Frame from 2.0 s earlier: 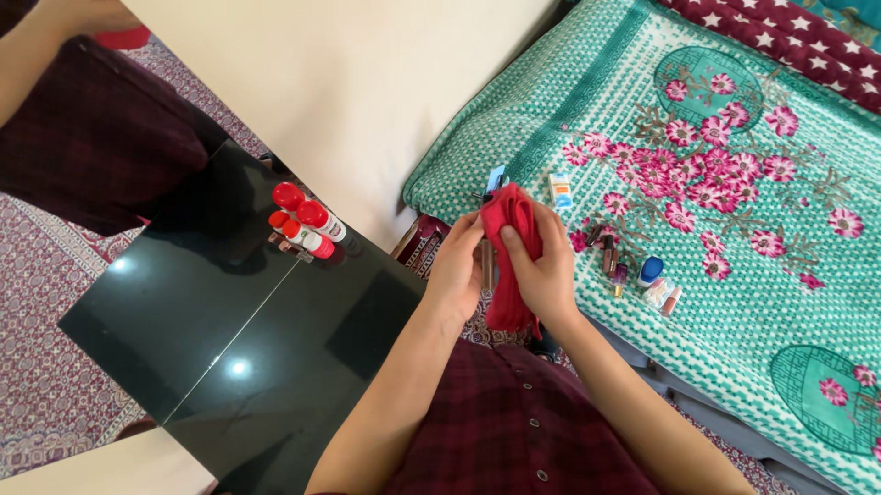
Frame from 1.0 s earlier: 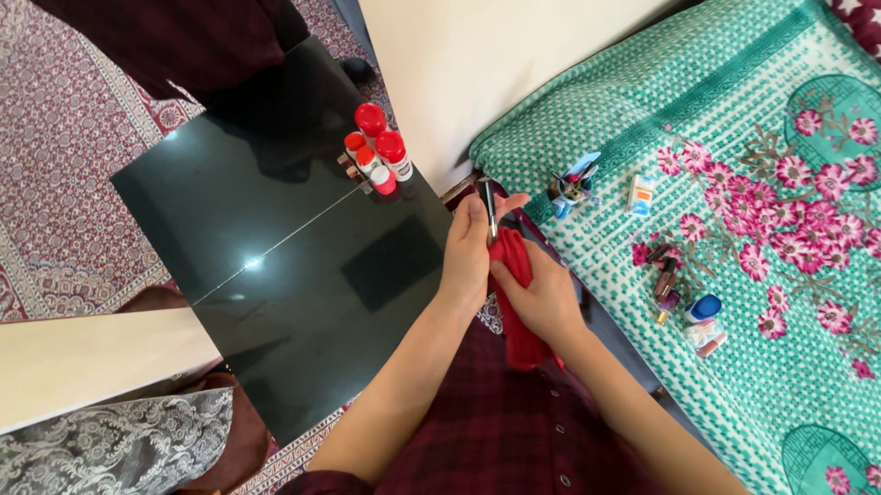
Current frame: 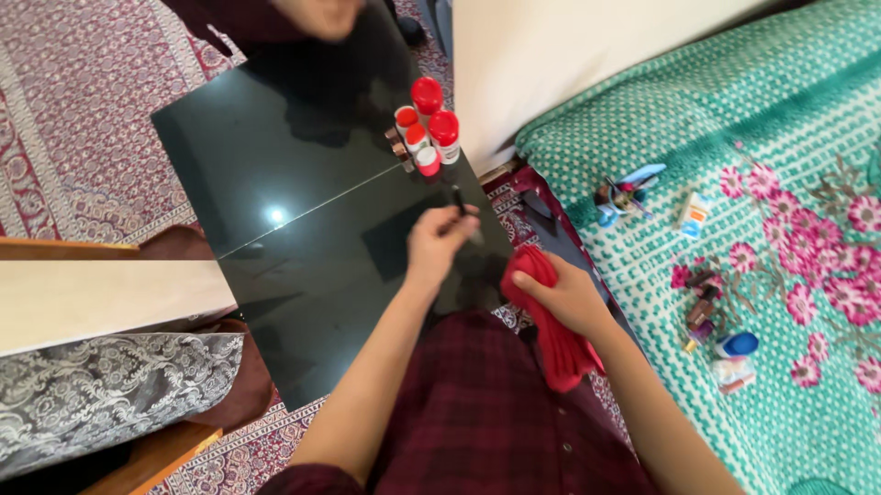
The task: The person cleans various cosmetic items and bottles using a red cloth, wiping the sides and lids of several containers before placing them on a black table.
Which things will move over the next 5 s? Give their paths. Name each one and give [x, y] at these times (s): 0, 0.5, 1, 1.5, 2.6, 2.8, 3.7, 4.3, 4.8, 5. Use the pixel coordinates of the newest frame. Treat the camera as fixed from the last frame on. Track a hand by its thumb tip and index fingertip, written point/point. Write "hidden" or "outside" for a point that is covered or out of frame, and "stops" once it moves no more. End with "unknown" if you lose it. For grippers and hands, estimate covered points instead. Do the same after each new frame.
red cloth: [551, 323] [573, 371] [575, 379] [586, 384] [627, 390] [617, 382] [647, 343] [647, 333] [595, 305] [567, 279]
slim lip gloss with black cap: [465, 216] [398, 182] [397, 180] stops
brown lip gloss with black cap: [697, 311] [697, 311] [697, 311] [697, 311] [697, 311] [697, 311] [663, 276] [609, 306] [571, 258] [565, 259]
left hand: [474, 222]/[472, 212] [404, 187]/[394, 182] [404, 184]/[394, 180] [432, 224]/[419, 222] [474, 347]/[475, 343] [482, 339]/[485, 334] [576, 283]/[575, 282] [611, 272]/[630, 277] [558, 242]/[569, 232] [535, 246]/[569, 247]
right hand: [519, 278]/[525, 260] [546, 321]/[556, 310] [548, 330]/[561, 318] [565, 332]/[577, 320] [611, 345]/[634, 336] [603, 337]/[622, 331] [637, 300]/[634, 296] [670, 308]/[700, 288] [584, 319]/[598, 281] [559, 304]/[573, 267]

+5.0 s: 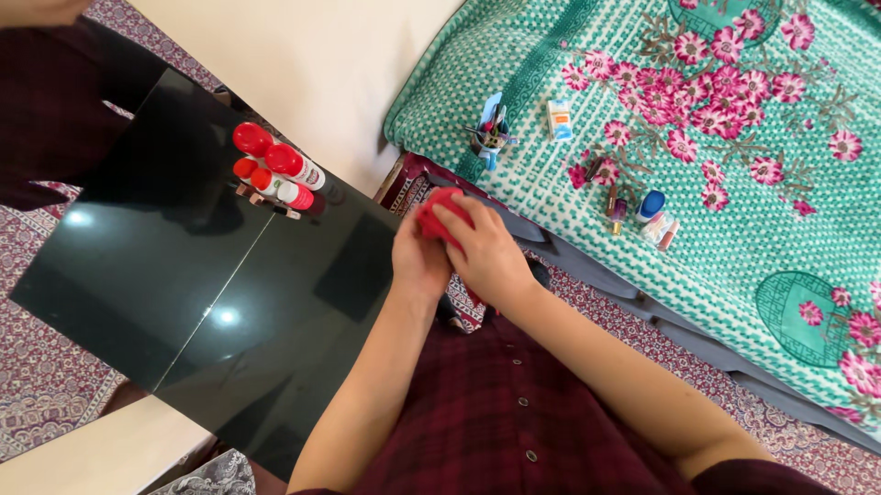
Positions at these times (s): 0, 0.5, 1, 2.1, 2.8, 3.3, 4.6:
red cloth: [440, 220] [447, 275] [458, 308] [475, 328] [487, 329] [492, 329] [573, 300]
brown lip gloss with black cap: [431, 205] [415, 215] [398, 226] [256, 245] [254, 244] [254, 243] [231, 238]
left hand: [414, 208]/[440, 193] [417, 217]/[421, 205] [377, 191]/[378, 156] [272, 247]/[256, 245] [267, 246]/[260, 245] [262, 243]/[254, 243] [412, 237]/[405, 233]
right hand: [448, 244]/[438, 208] [445, 281]/[433, 251] [443, 300]/[410, 273] [449, 311]/[437, 286] [459, 308]/[452, 283] [464, 306]/[458, 281] [550, 260]/[569, 241]

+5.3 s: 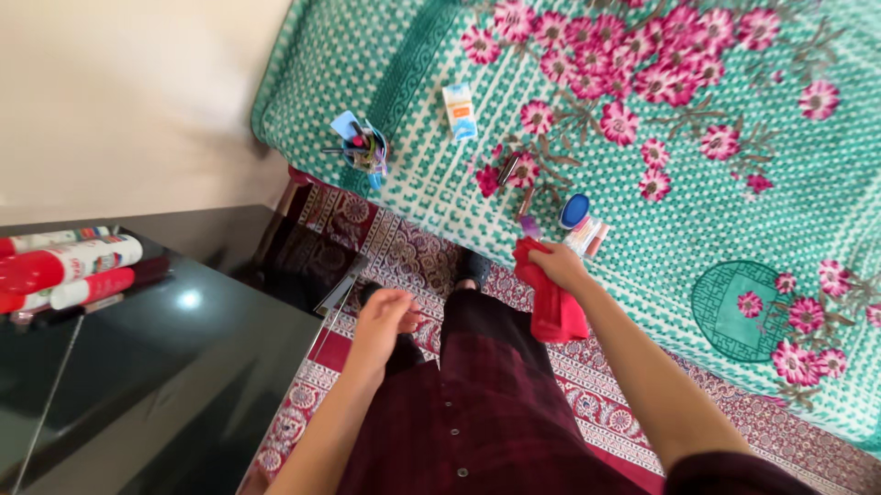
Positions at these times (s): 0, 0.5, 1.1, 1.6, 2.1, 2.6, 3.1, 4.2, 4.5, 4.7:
red cloth: [551, 296] [567, 394] [253, 453] outside [348, 483] [394, 467] [550, 370] [596, 341] [537, 356] [451, 363]
purple bottle with gold cap: [530, 230] [446, 413] [191, 469] [109, 442] [69, 395] [70, 397] [66, 363] stops
small bottle with pale pink cap: [596, 241] [596, 241] [596, 241] [596, 241] [596, 241] [596, 241] [596, 241] [591, 279] [511, 283] [397, 299]
left hand: [401, 300]/[405, 297] [459, 306]/[487, 323] [254, 368]/[287, 333] [191, 363]/[191, 342] [154, 327]/[128, 331] [165, 334]/[132, 345] [354, 295]/[362, 296] [496, 272]/[494, 271] [526, 302]/[512, 292] [412, 310]/[396, 298]
right hand: [532, 256]/[532, 252] [545, 392]/[496, 345] [275, 467]/[219, 452] outside/[231, 481] [322, 457]/[295, 427] [366, 433]/[346, 399] [520, 328]/[527, 314] [584, 294]/[584, 300] [520, 316]/[525, 295] [425, 323]/[426, 283]

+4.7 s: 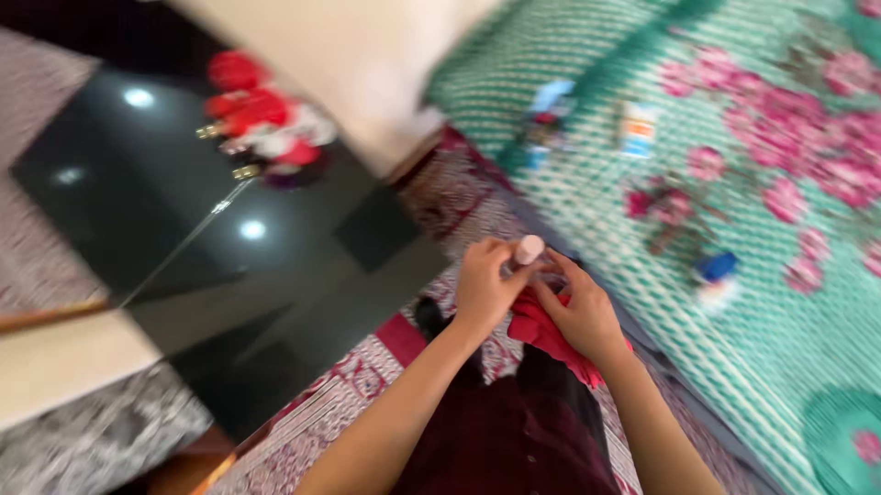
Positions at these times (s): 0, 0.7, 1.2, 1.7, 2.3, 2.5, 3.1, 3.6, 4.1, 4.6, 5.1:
red cloth: [546, 334] [450, 365] [445, 376] [514, 360] [595, 315] [588, 319] [596, 310] [394, 301] [317, 308] [346, 315] [350, 325]
small bottle with pale pink cap: [524, 254] [262, 198] [261, 182] [224, 175] stops
dark glossy lipstick: [638, 214] [638, 214] [638, 214] [638, 214] [638, 214] [612, 204] [593, 183] [241, 279] [202, 271] [205, 222] [180, 254]
brown lipstick tube: [663, 239] [663, 239] [663, 239] [663, 239] [663, 239] [620, 235] [510, 237] [302, 242] [194, 273] [215, 207] [204, 217]
left hand: [535, 269]/[522, 254] [292, 199]/[271, 193] [295, 186]/[277, 188] [318, 229]/[330, 231] [587, 232]/[576, 216] [606, 230]/[596, 217] [584, 192]/[601, 197] [263, 246]/[299, 257] [280, 258]/[270, 239] [268, 197]/[249, 193] [251, 222]/[231, 218]
right hand: [538, 287]/[551, 253] [435, 317]/[442, 277] [432, 325]/[438, 291] [505, 311]/[511, 294] [592, 270]/[619, 261] [587, 264]/[606, 272] [598, 251]/[586, 251] [364, 251]/[362, 235] [288, 264]/[279, 241] [326, 266]/[321, 237] [329, 278]/[326, 259]

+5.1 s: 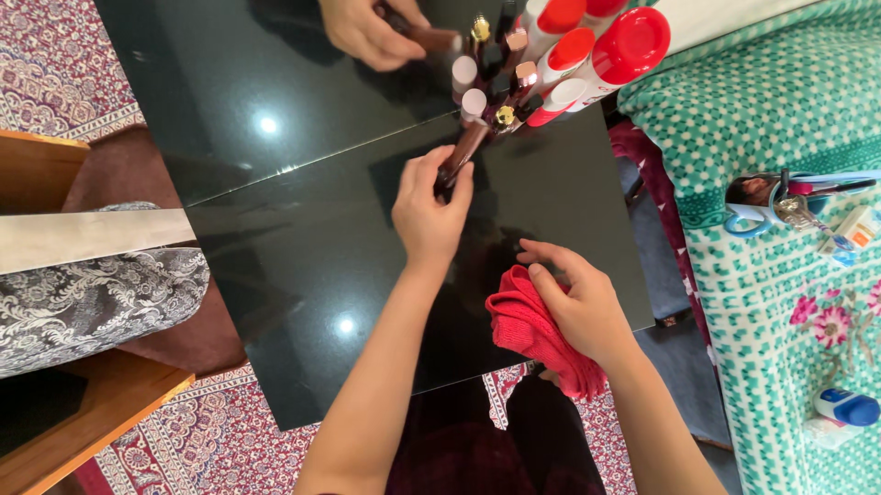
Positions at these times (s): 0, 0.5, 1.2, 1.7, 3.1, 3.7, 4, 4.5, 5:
red cloth: [534, 327] [534, 334] [535, 336] [538, 337] [711, 427] [681, 454] [742, 423] [622, 297] [548, 284]
dark glossy lipstick: [443, 186] [433, 162] [456, 143] [461, 132] hidden hidden hidden hidden hidden
brown lipstick tube: [464, 148] [452, 146] [473, 119] [478, 83] stops
deodorant stick with blue cap: [848, 407] [848, 407] [848, 407] [848, 407] [848, 407] [779, 374] [764, 317] [448, 152] [438, 99]
clear cotton swab container: [831, 432] [831, 432] [831, 432] [831, 432] [831, 432] [749, 406] [794, 369] [635, 207] [540, 195]
left hand: [467, 166]/[448, 151] [459, 152]/[440, 132] [474, 132]/[454, 125] [461, 148]/[444, 120] [689, 274]/[671, 305] [764, 394]/[750, 363] [744, 333]/[725, 300] [469, 153]/[427, 137] [473, 123]/[408, 106]
right hand: [533, 267]/[526, 241] [530, 276]/[522, 251] [533, 278]/[524, 253] [534, 278]/[526, 255] [753, 384]/[756, 379] [720, 396]/[753, 422] [762, 380]/[809, 379] [613, 234]/[682, 178] [538, 227]/[598, 160]

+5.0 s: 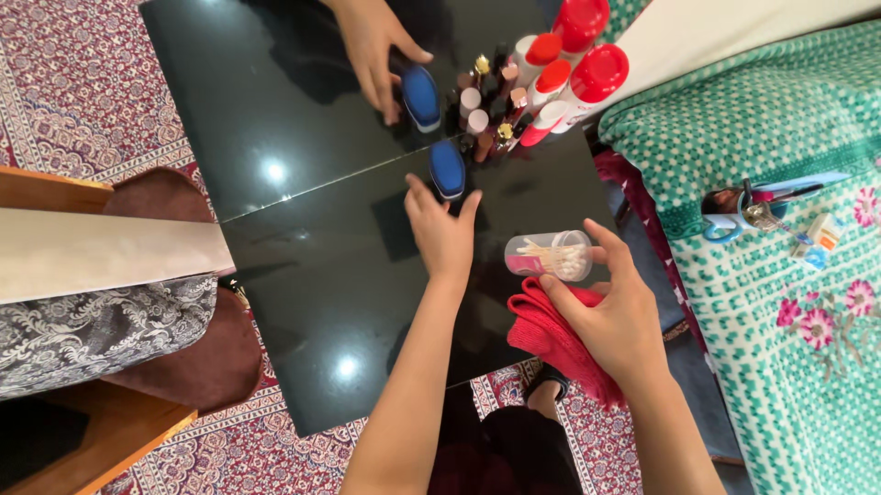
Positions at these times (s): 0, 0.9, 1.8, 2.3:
red cloth: [557, 337] [540, 338] [654, 367] [754, 360]
deodorant stick with blue cap: [446, 170] hidden [454, 199] [454, 199]
clear cotton swab container: [548, 256] [435, 178] [445, 178] [445, 178]
left hand: [476, 190]/[416, 175] [451, 204]/[418, 170] [456, 237]/[434, 223] [671, 271]/[665, 261]
right hand: [545, 284]/[593, 224] [516, 293]/[553, 225] [655, 310]/[673, 283] [754, 308]/[782, 309]

